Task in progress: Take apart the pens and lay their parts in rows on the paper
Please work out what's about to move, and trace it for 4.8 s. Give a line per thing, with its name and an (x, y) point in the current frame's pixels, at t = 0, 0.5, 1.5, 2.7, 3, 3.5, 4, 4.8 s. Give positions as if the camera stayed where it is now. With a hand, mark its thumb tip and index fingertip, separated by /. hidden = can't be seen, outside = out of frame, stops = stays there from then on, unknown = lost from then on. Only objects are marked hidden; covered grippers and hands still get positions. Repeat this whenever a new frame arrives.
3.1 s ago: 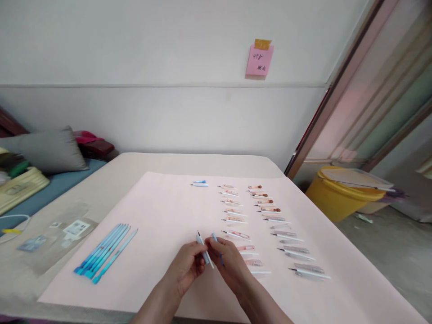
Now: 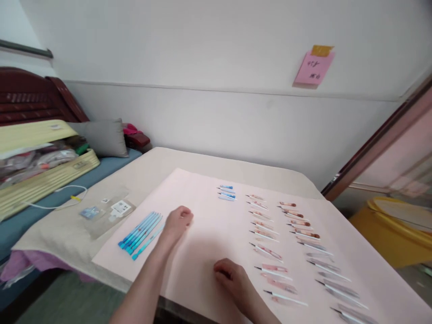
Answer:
light blue pen: (146, 243) (169, 244) (232, 245) (235, 247) (234, 249) (236, 249) (233, 249) (255, 250)
left hand: (190, 216)/(189, 216) (181, 226)/(178, 228) (227, 234)/(227, 230) (231, 230)/(230, 227) (229, 230)/(227, 233) (229, 231)/(227, 226) (220, 224)/(217, 228) (213, 225)/(211, 226)
right hand: (221, 274)/(215, 275) (231, 270)/(224, 273) (235, 254)/(232, 264) (238, 254)/(237, 268) (237, 255)/(239, 271) (238, 255)/(243, 271) (237, 257)/(244, 273) (251, 259)/(252, 263)

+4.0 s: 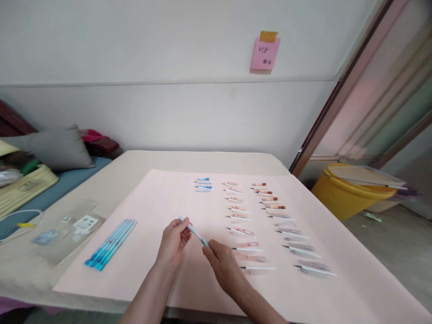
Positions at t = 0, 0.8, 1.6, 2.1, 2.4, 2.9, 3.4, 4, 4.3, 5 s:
light blue pen: (202, 239) (223, 235) (224, 235) (222, 238) (223, 237) (218, 238) (218, 236) (216, 251) (214, 248) (214, 246)
left hand: (189, 218)/(187, 222) (184, 221)/(182, 222) (182, 222)/(180, 222) (185, 222)/(184, 224) (181, 223)/(181, 224) (202, 227)/(202, 230) (203, 234)/(201, 233) (219, 247)/(219, 242) (215, 243)/(215, 240) (215, 241)/(215, 239)
right hand: (206, 245)/(213, 259) (219, 244)/(219, 247) (219, 243)/(220, 246) (217, 245)/(218, 249) (219, 245)/(219, 248) (216, 241)/(216, 247) (214, 237)/(215, 248) (212, 239)/(212, 248) (215, 235)/(208, 243) (212, 240)/(208, 231)

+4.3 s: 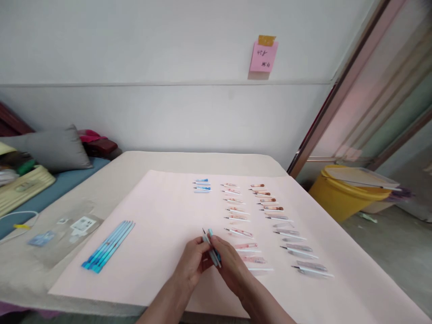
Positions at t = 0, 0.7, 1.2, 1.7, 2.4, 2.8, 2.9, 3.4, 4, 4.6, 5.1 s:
light blue pen: (213, 249) (213, 247) (213, 248) (202, 239) (197, 229) (202, 202) (200, 198) (200, 194) stops
light blue pen: (116, 248) (116, 248) (116, 248) (116, 248) (116, 248) (116, 248) (116, 248) (116, 248) (116, 248) (105, 259) (120, 253)
left hand: (214, 244)/(213, 241) (214, 242)/(214, 240) (216, 244)/(216, 241) (204, 234)/(202, 234) (196, 227)/(196, 228) (187, 221)/(187, 223) (187, 220)/(186, 222) (189, 220)/(187, 220) (186, 222)/(185, 222) (138, 226)/(137, 227) (134, 241)/(135, 239)
right hand: (214, 236)/(207, 244) (211, 241)/(207, 232) (212, 238)/(207, 232) (209, 237)/(204, 235) (198, 236)/(200, 229) (203, 204)/(204, 200) (202, 199)/(202, 195) (205, 197)/(204, 191) (196, 259)/(188, 255) (206, 268)/(195, 263) (205, 265)/(199, 267)

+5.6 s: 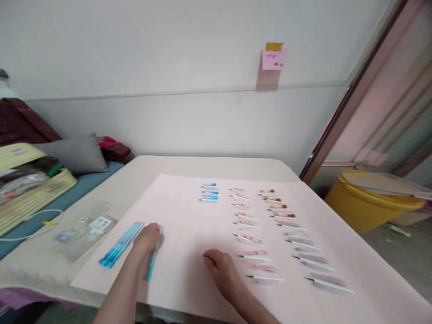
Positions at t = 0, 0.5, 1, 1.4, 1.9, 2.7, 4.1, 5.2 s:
light blue pen: (155, 254) (209, 245) (211, 243) (211, 243) (210, 245) (205, 240) (214, 236) (213, 239)
left hand: (162, 236)/(160, 235) (206, 231)/(206, 228) (206, 226)/(207, 225) (206, 229)/(206, 225) (207, 228)/(206, 226) (191, 220)/(188, 223) (198, 242)/(195, 240) unknown
right hand: (209, 258)/(202, 261) (210, 243)/(206, 255) (211, 249)/(211, 257) (212, 250)/(211, 257) (211, 253)/(210, 259) (212, 248)/(206, 243) (219, 242)/(213, 237) (218, 246)/(210, 241)

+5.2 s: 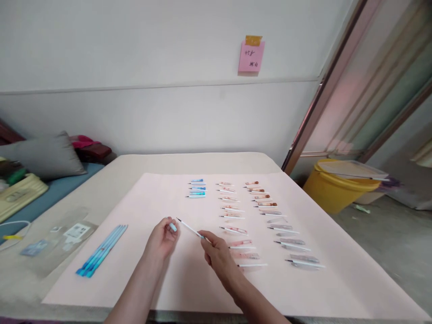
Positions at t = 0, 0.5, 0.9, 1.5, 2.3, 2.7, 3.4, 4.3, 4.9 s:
light blue pen: (198, 234) (194, 234) (194, 233) (193, 234) (190, 236) (188, 234) (189, 230) (186, 234) (208, 251)
right hand: (203, 241)/(195, 237) (200, 243)/(193, 238) (201, 243)/(194, 238) (200, 241)/(194, 238) (200, 244)/(193, 240) (208, 252)/(197, 237) (205, 243)/(199, 234) (203, 241)/(197, 241) (205, 240)/(202, 246)

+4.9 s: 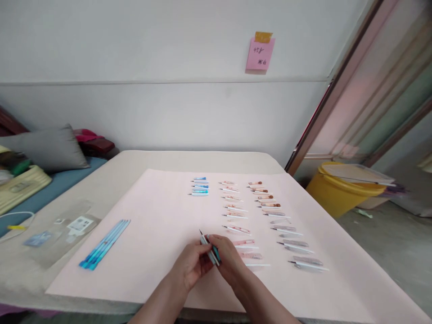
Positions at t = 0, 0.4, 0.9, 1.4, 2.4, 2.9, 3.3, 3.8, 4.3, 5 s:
light blue pen: (211, 249) (209, 248) (194, 234) (191, 231) (199, 203) stops
left hand: (213, 244)/(213, 240) (212, 243)/(210, 238) (198, 231)/(195, 232) (195, 229)/(193, 231) (171, 217)/(171, 218) (166, 213)/(166, 214) (153, 213)/(152, 213) (167, 213)/(169, 212) (174, 204)/(176, 204) (148, 251)/(149, 248)
right hand: (209, 238)/(206, 244) (207, 235)/(202, 241) (198, 240)/(198, 235) (195, 238)/(195, 235) (199, 203)/(201, 201) (199, 202)/(203, 198) (195, 251)/(190, 240) (196, 249)/(190, 238) stops

